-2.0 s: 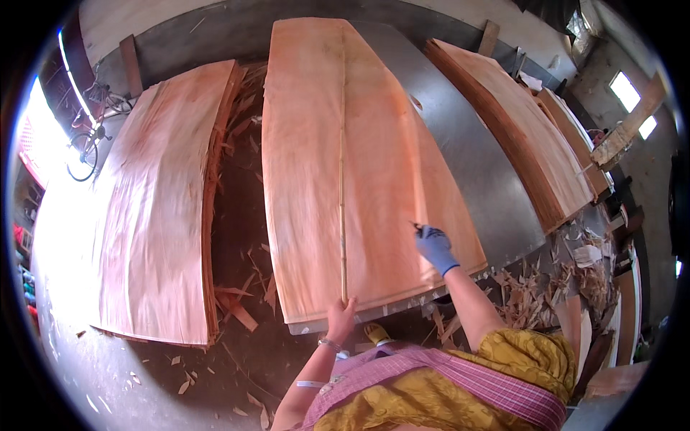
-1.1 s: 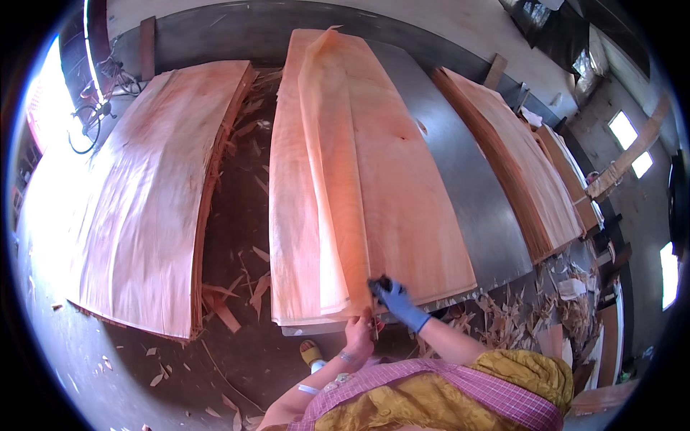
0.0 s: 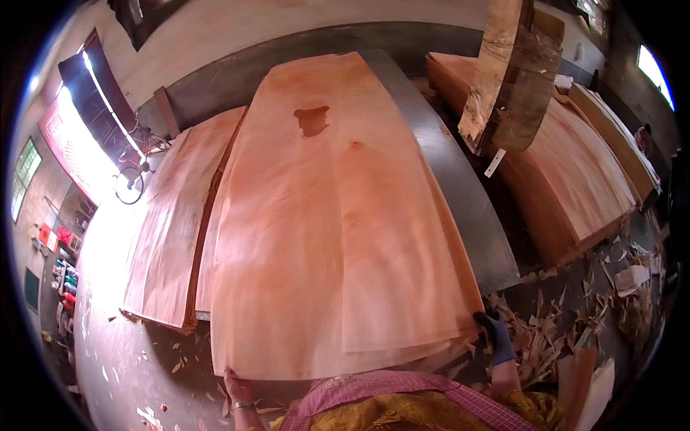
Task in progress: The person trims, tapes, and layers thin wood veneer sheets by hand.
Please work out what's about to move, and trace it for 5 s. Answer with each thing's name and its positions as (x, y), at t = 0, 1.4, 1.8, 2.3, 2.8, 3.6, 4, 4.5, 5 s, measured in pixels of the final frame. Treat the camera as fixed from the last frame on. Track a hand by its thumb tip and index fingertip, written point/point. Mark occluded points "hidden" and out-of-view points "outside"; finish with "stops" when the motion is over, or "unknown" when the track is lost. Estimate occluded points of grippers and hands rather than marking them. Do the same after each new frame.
large veneer sheet with a hole: (323, 205) (429, 174) (415, 178) (342, 127) stops
long bamboo stick: (458, 253) (471, 216) (467, 225) (350, 260) hidden hidden hidden hidden hidden
small utility knife: hidden hidden (509, 323) (486, 287) (526, 376) (571, 397) (592, 320) (575, 246) (542, 173)
veneer offcut piece: (577, 383) (577, 383) (577, 383) (577, 383) (577, 383) (566, 408) (585, 351) (583, 174) (510, 116)
white perforated tape strip: hidden (392, 336) (377, 338) (379, 308) hidden hidden hidden (558, 212) (531, 185)
left hand: (224, 365)/(231, 358) (434, 288)/(412, 265) (422, 292)/(404, 267) (440, 233)/(437, 239) (461, 267)/(456, 263) (576, 315)/(576, 309) (599, 298)/(594, 310) (573, 154)/(568, 152) (496, 88)/(483, 88)
right hand: (477, 315)/(476, 306) (511, 289)/(513, 290) (509, 324)/(506, 326) (488, 298)/(487, 289) (523, 376)/(520, 379) (570, 402)/(569, 402) (592, 331)/(593, 330) (610, 239)/(618, 233) (542, 182)/(542, 182)

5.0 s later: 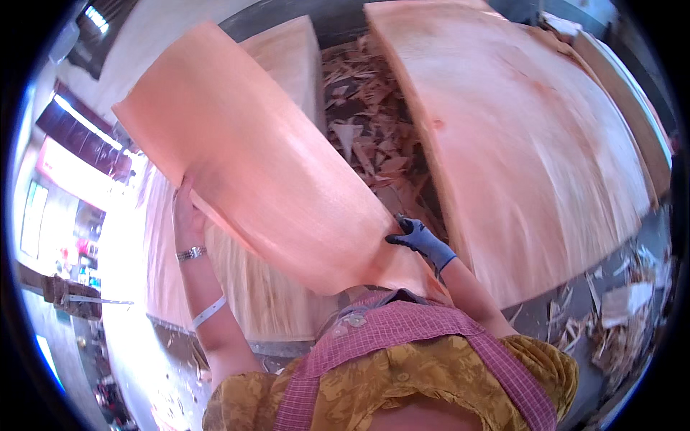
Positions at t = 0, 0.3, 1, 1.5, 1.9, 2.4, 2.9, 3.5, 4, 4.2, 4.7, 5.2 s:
small utility knife: (399, 220) (351, 172) (276, 71) (253, 96) (248, 99) (252, 124) (246, 163) (281, 126) (284, 96) (274, 90) (247, 81) (245, 166)
veneer offcut piece: (264, 172) (228, 193) (266, 145) (275, 133) (277, 126) (278, 134) (274, 129) (277, 128) (280, 120) (278, 119) (272, 123) (274, 134)
white perforated tape strip: (209, 311) (218, 320) (283, 227) (298, 134) (294, 133) (298, 143) (299, 144) (300, 139) (301, 123) (299, 118) stops
left hand: (189, 173)/(196, 166) (170, 214)/(176, 210) (254, 181)/(266, 175) (278, 126)/(261, 132) (267, 132)/(251, 139) (258, 153)/(245, 162) (251, 162)/(241, 168) (256, 151)/(244, 160) (268, 137)/(250, 149) (268, 136)/(249, 147) (268, 131)/(250, 143) (262, 138)/(245, 149)
right hand: (388, 240)/(398, 235) (347, 178)/(349, 173) (280, 69)/(282, 68) (255, 93)/(256, 93) (251, 96)/(250, 96) (257, 119)/(253, 122) (254, 156)/(250, 157) (284, 116)/(280, 121) (282, 90)/(281, 94) (271, 86)/(271, 88) (246, 83)/(245, 84) (244, 159)/(243, 161)

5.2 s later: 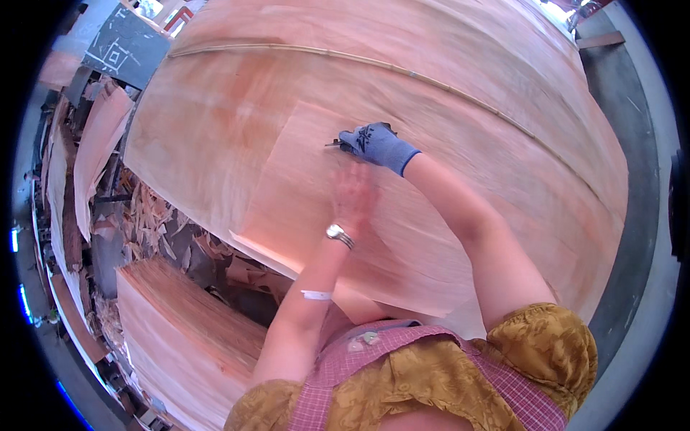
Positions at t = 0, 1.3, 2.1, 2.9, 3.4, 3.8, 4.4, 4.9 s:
small utility knife: (334, 143) (523, 246) hidden (481, 218) (473, 284) (487, 318) (529, 325) (551, 294)
veneer offcut piece: (372, 221) (387, 226) (365, 261) (308, 261) (337, 280) stops
leaf-shaped veneer patch: hidden hidden (440, 220) (419, 212) (470, 251) stops
white perforated tape strip: (317, 294) (323, 249) (331, 245) (213, 391) (390, 280) (471, 330) (495, 323) (530, 286)
left hand: (377, 198)/(365, 158) (408, 199)/(423, 159) (416, 199)/(421, 141) (248, 311)/(247, 298) (483, 153)/(487, 154) (515, 225)/(515, 212) (509, 196)/(502, 195) (534, 287)/(530, 277)
right hand: (353, 146)/(353, 142) (527, 255)/(529, 251) (490, 354)/(494, 345) (480, 227)/(484, 226) (477, 294)/(477, 281) (481, 331)/(488, 315) (502, 336)/(504, 330) (538, 297)/(532, 285)

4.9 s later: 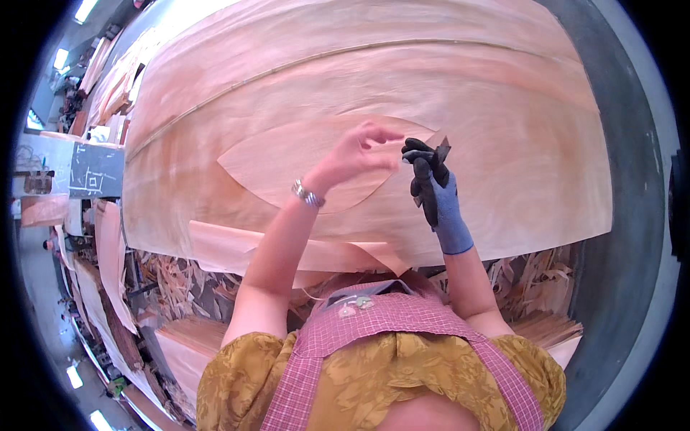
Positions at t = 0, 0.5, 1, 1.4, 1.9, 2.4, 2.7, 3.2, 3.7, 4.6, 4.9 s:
small utility knife: (442, 150) (441, 158) (453, 135) (456, 136) (320, 108) (283, 125) (285, 129) (262, 181) (273, 164) (175, 186) (149, 193)
veneer offcut piece: (313, 254) (313, 254) (313, 254) (313, 254) (313, 254) (313, 254) (313, 254) (308, 247) (308, 243) (112, 263) (112, 263)
leaf-shaped veneer patch: (313, 159) (313, 159) (326, 154) (326, 151) (312, 162) (291, 169) stops
white perforated tape strip: (405, 157) (411, 149) (436, 136) (452, 146) (307, 121) (286, 137) (289, 146) (274, 194) (272, 189) hidden hidden
left hand: (397, 153)/(392, 147) (415, 158)/(415, 156) (417, 145)/(427, 127) (423, 146)/(433, 136) (281, 151)/(277, 138) (277, 147)/(276, 133) (260, 147)/(263, 138) (272, 219)/(251, 199) (264, 247)/(259, 228) (172, 298)/(170, 293) (164, 300)/(164, 298)
right hand: (417, 160)/(408, 155) (420, 169)/(417, 164) (441, 142)/(439, 147) (454, 143)/(459, 148) (315, 126)/(315, 127) (286, 135)/(295, 135) (282, 145)/(289, 136) (265, 195)/(271, 175) (270, 175)/(283, 168) (173, 188)/(180, 182) (149, 192)/(154, 190)

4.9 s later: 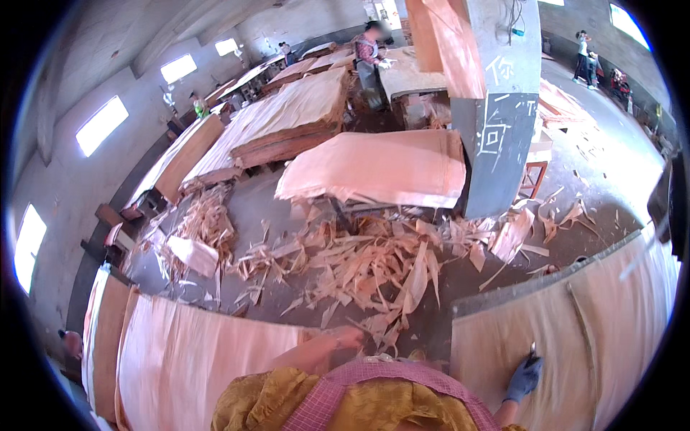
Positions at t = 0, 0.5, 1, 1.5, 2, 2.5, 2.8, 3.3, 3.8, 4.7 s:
large veneer sheet with a hole: (566, 345) (566, 345) (566, 345) (566, 345) (566, 345) (591, 378) (567, 398) outside outside outside
long bamboo stick: (588, 339) (588, 339) (588, 339) (588, 339) (588, 339) (567, 377) (551, 393) (497, 317) (494, 310) hidden
small utility knife: (533, 351) (538, 365) (521, 363) (562, 334) (560, 325) (509, 303) (496, 304) (495, 318) (413, 333) (232, 323)
left hand: (362, 345)/(364, 339) (399, 248)/(396, 249) (542, 250)/(539, 250) (572, 267)/(575, 268) (588, 265)/(587, 265) (597, 287)/(602, 287) (581, 332)/(584, 333) (442, 394)/(439, 402) (416, 387)/(415, 397) (408, 345)/(392, 331)
right hand: (536, 360)/(536, 366) (537, 365)/(535, 372) (520, 365)/(515, 374) (562, 328)/(559, 336) (561, 315)/(557, 327) (515, 300)/(511, 308) (499, 297)/(494, 308) (501, 312)/(488, 328) (497, 306)/(477, 323) (235, 323)/(240, 320)

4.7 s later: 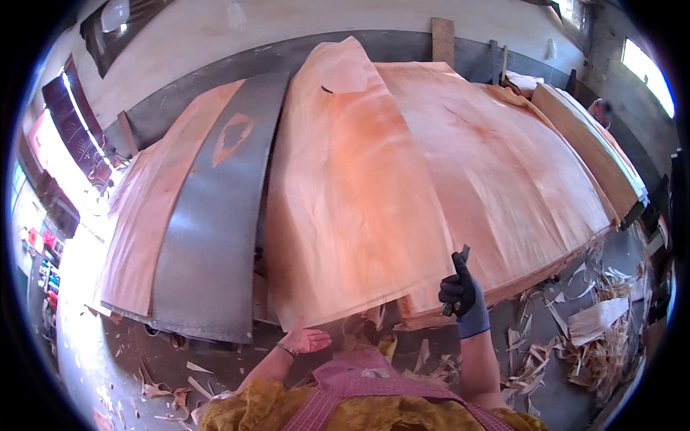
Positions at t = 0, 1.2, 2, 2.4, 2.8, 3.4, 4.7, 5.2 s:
large veneer sheet with a hole: (350, 189) (497, 161) (490, 168) (484, 170) (477, 198) (478, 218) (509, 213) (511, 197)
small utility knife: (463, 256) (591, 196) (579, 231) (571, 236) (569, 239) (570, 242) (566, 251) (572, 260)
leaf-shaped veneer patch: (343, 78) (494, 83) (499, 110) (493, 110) (494, 118) (495, 122) hidden (503, 121)
left hand: (302, 312)/(323, 330) (428, 254)/(428, 259) (450, 287)/(451, 290) (446, 286)/(449, 290) (447, 295)/(451, 298) (440, 299)/(440, 304) (420, 309)/(426, 310) (454, 297)/(442, 296)
right hand: (460, 259)/(456, 267) (588, 199)/(584, 201) (576, 231)/(574, 230) (569, 236)/(569, 234) (570, 242)/(570, 236) (568, 244)/(567, 239) (564, 253)/(570, 246) (571, 261)/(574, 257)

